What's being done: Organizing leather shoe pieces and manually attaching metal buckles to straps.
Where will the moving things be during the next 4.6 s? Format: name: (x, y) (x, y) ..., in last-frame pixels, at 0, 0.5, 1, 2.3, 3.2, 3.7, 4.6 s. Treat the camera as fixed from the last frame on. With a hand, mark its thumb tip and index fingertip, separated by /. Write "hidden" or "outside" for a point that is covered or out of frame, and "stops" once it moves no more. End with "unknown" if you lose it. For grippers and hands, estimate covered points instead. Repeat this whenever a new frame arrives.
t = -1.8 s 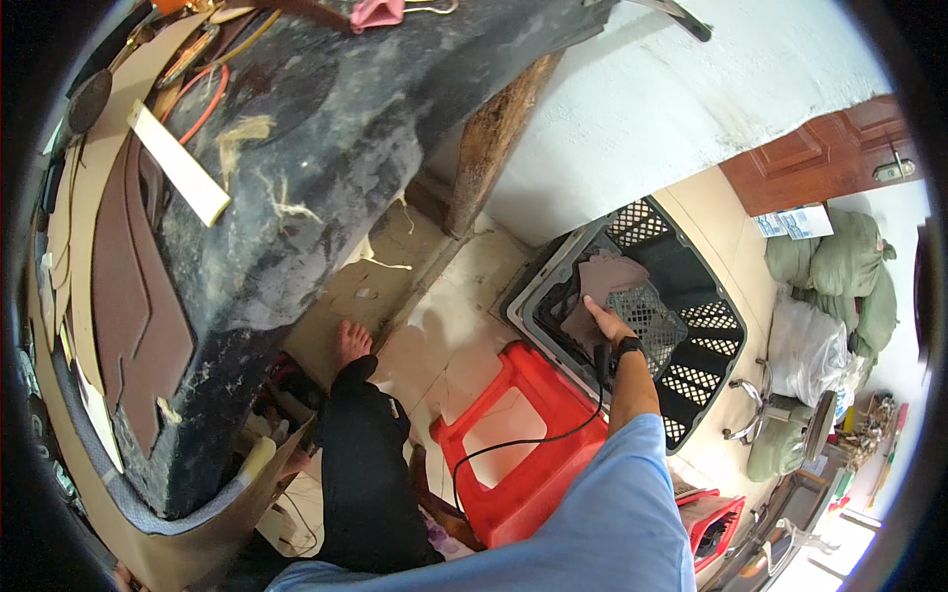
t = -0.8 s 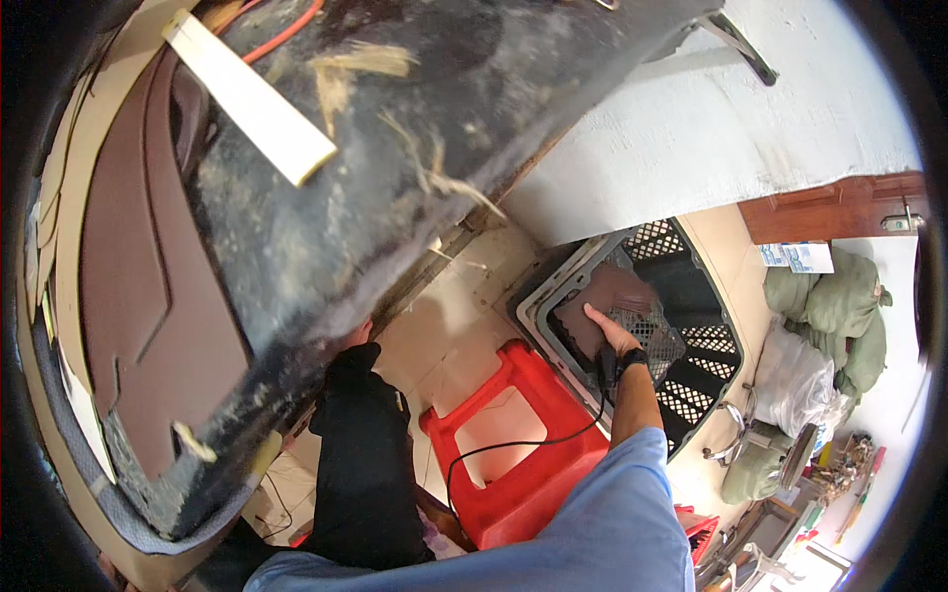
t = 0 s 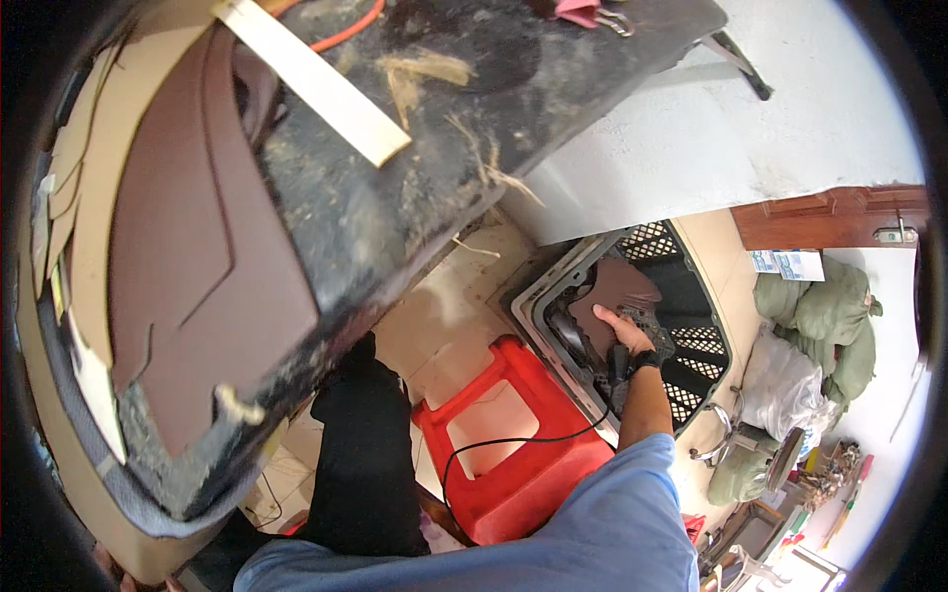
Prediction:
stack of brown leather shoe uppers: (613, 302) (667, 343) (596, 547) (344, 472) (342, 475) (340, 483) hidden
brown leather shoe upper with buckle: hidden hidden hidden (570, 307) (571, 316) (627, 306) hidden
left hand: (151, 522)/(118, 508) (149, 552)/(115, 545) outside (308, 548)/(283, 464) (319, 561)/(281, 465) (321, 549)/(304, 466) unknown
right hand: (598, 310)/(614, 314) (679, 355)/(659, 341) outside/(578, 501) (577, 352)/(595, 313) (572, 351)/(585, 327) (614, 322)/(622, 326) outside

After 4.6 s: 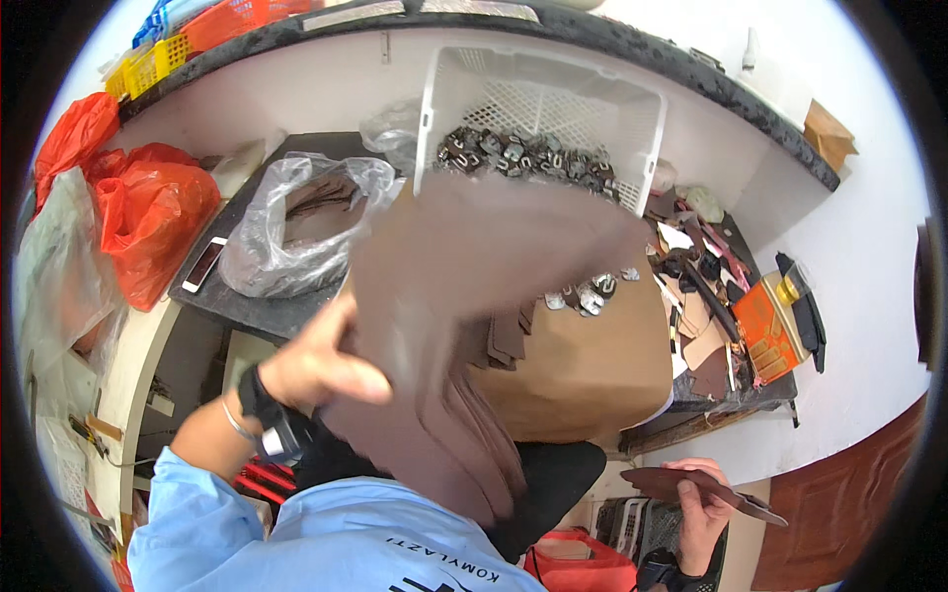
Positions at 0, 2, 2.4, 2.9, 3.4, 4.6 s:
stack of brown leather shoe uppers: (437, 333) (364, 241) stops
brown leather shoe upper with buckle: (704, 491) (445, 413) (455, 385) (455, 372) (475, 374) (599, 311)
brown leather shoe upper: hidden (343, 234) (343, 234) (343, 234) (343, 234) (244, 225)
left hand: (389, 392)/(416, 296) (431, 372)/(454, 363) (402, 334)/(415, 307) (402, 332)/(402, 310) (406, 365)/(410, 339) (253, 210)/(276, 203)
right hand: (681, 482)/(686, 469) (491, 419)/(460, 426) (635, 433)/(536, 396) (580, 424)/(534, 378) (560, 401)/(545, 377) (650, 338)/(654, 322)

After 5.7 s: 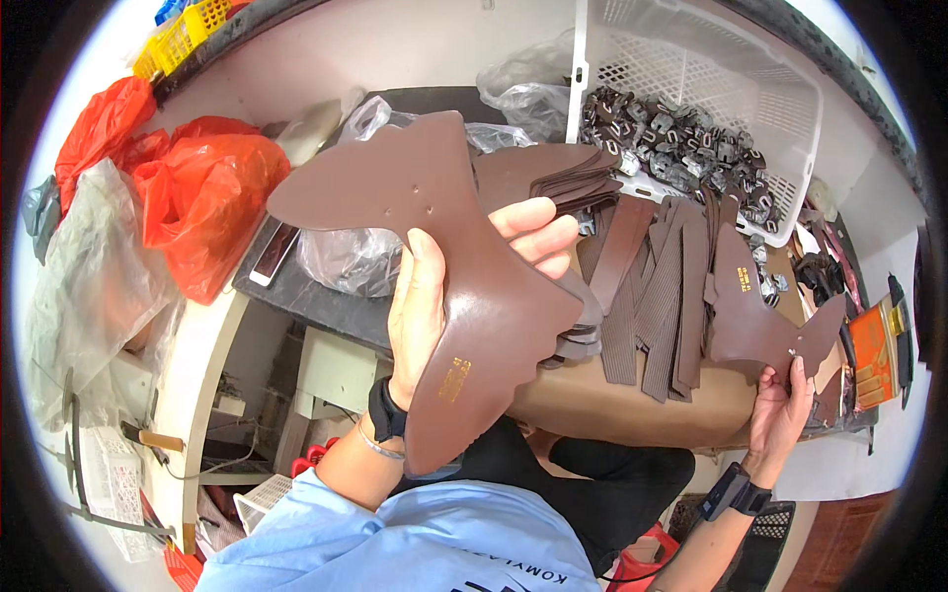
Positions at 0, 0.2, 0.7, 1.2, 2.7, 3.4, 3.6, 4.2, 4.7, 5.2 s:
brown leather shoe upper with buckle: (758, 326) (761, 328) (760, 329) (762, 327) (769, 328) (754, 336) (756, 334) (715, 431) (679, 491) (745, 561)
brown leather shoe upper: (452, 259) (454, 258) (376, 290) (337, 306) (364, 274) (503, 211) stops
left hand: (405, 221)/(520, 208) (403, 223)/(512, 209) (317, 306)/(416, 201) (245, 330)/(307, 209) (268, 277)/(368, 211) (489, 188)/(468, 137) (471, 196)/(467, 148) (681, 536)/(704, 384) (643, 505)/(664, 461) (619, 476)/(636, 469)
right hand: (802, 360)/(800, 346) (803, 360)/(801, 345) (801, 361)/(801, 345) (802, 360)/(801, 350) (806, 360)/(805, 350) (793, 364)/(795, 349) (795, 364)/(798, 347) (637, 498)/(714, 422) (656, 524)/(667, 509) (758, 560)/(754, 563)

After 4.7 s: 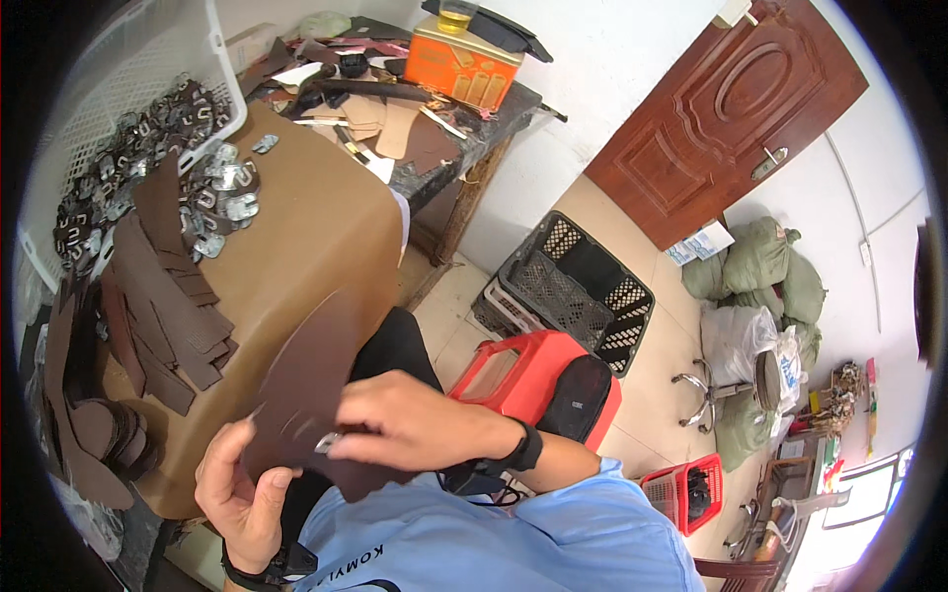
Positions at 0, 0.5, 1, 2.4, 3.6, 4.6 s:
brown leather shoe upper with buckle: (311, 414) (559, 292) (570, 269) hidden hidden hidden
brown leather strap: hidden hidden hidden hidden (179, 416) (221, 454)
metal buckle with leather tab: hidden hidden hidden hidden (251, 239) (232, 270)
left hand: (286, 469)/(258, 422) (279, 453)/(280, 434) (255, 488)/(255, 476) (179, 373)/(159, 340) (226, 447)/(124, 417) (206, 462)/(211, 429)
right hand: (339, 452)/(334, 428) (570, 278)/(570, 284) (585, 268)/(583, 268) (198, 312)/(199, 298) (251, 249)/(248, 236) (235, 273)/(227, 265)

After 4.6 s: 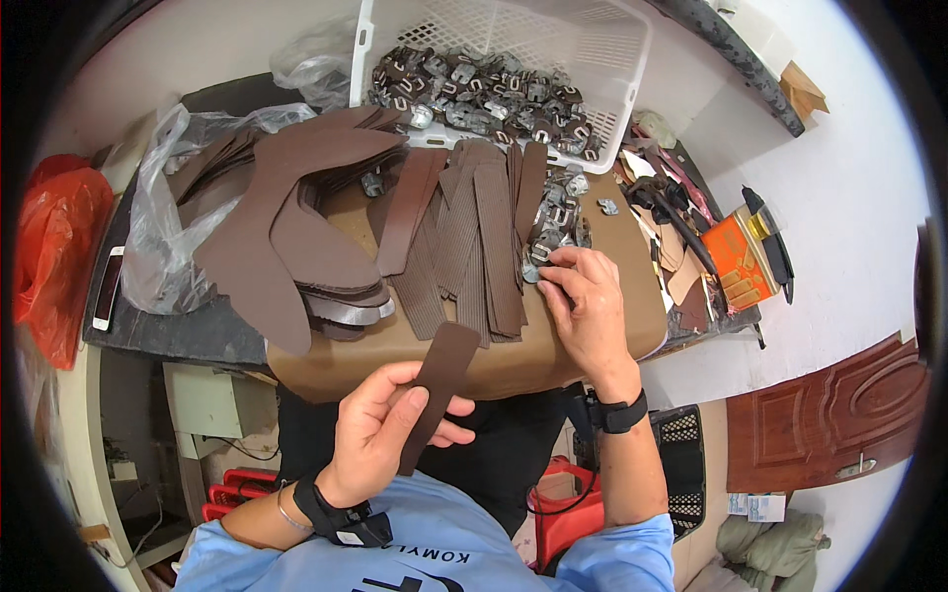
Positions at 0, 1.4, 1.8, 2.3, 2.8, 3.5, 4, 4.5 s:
brown leather strap: (436, 397) (441, 439) (442, 433) (442, 456) (446, 454) (455, 441) (463, 436) (471, 441)
metal buckle with leather tab: (551, 281) (472, 421) (472, 441) (471, 440) (480, 437) (478, 440) (477, 442) (486, 449)
left hand: (417, 391)/(441, 370) (431, 428)/(449, 402) (429, 426)/(449, 403) (436, 440)/(448, 425) (440, 440)/(452, 426) (433, 436)/(443, 428) (451, 455)/(451, 440) (459, 463)/(456, 437)
right hand: (549, 284)/(552, 274) (486, 430)/(475, 407) (487, 452)/(481, 431) (490, 446)/(480, 430) (493, 441)/(489, 428) (487, 450)/(487, 438) (487, 445)/(492, 431) (486, 463)/(500, 447)

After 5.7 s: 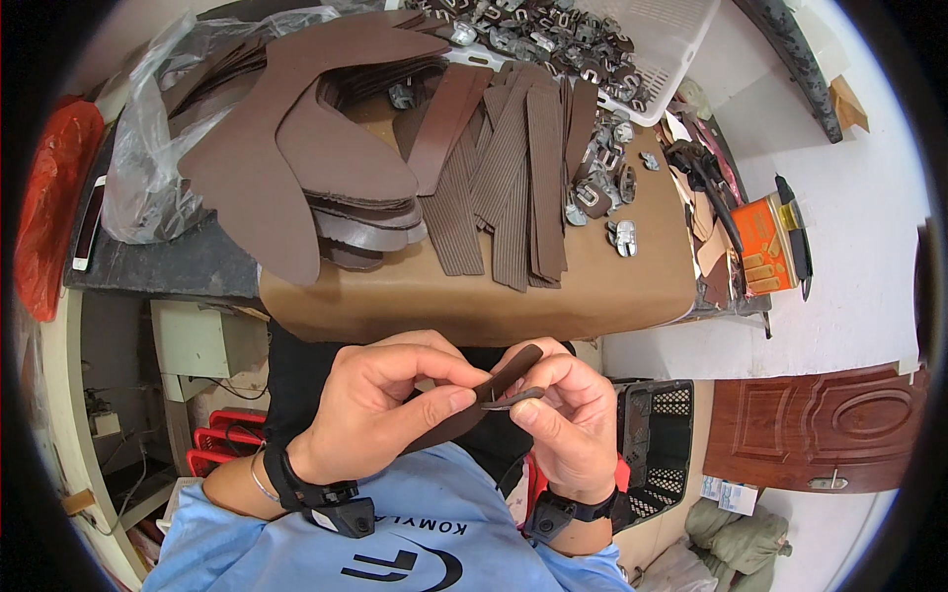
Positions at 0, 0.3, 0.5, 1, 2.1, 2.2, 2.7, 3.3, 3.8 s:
brown leather strap: (477, 403) (479, 404) (483, 394) (519, 387) (578, 390) (580, 390) (588, 383) (599, 416) (572, 393)
metal buckle with leather tab: (511, 400) (510, 397) (513, 386) (560, 376) (606, 390) (610, 388) (602, 390) (595, 437) (597, 402)
left hand: (465, 400)/(481, 383) (465, 399)/(481, 384) (468, 387)/(486, 369) (515, 391)/(529, 358) (569, 380)/(594, 364) (565, 382)/(593, 364) (562, 388)/(592, 370) (557, 422)/(584, 422) (554, 400)/(588, 367)
right hand: (512, 414)/(520, 397) (510, 414)/(519, 400) (510, 399)/(523, 379) (563, 390)/(577, 369) (604, 402)/(613, 392) (610, 399)/(617, 392) (597, 401)/(605, 392) (582, 444)/(604, 436) (585, 415)/(604, 401)

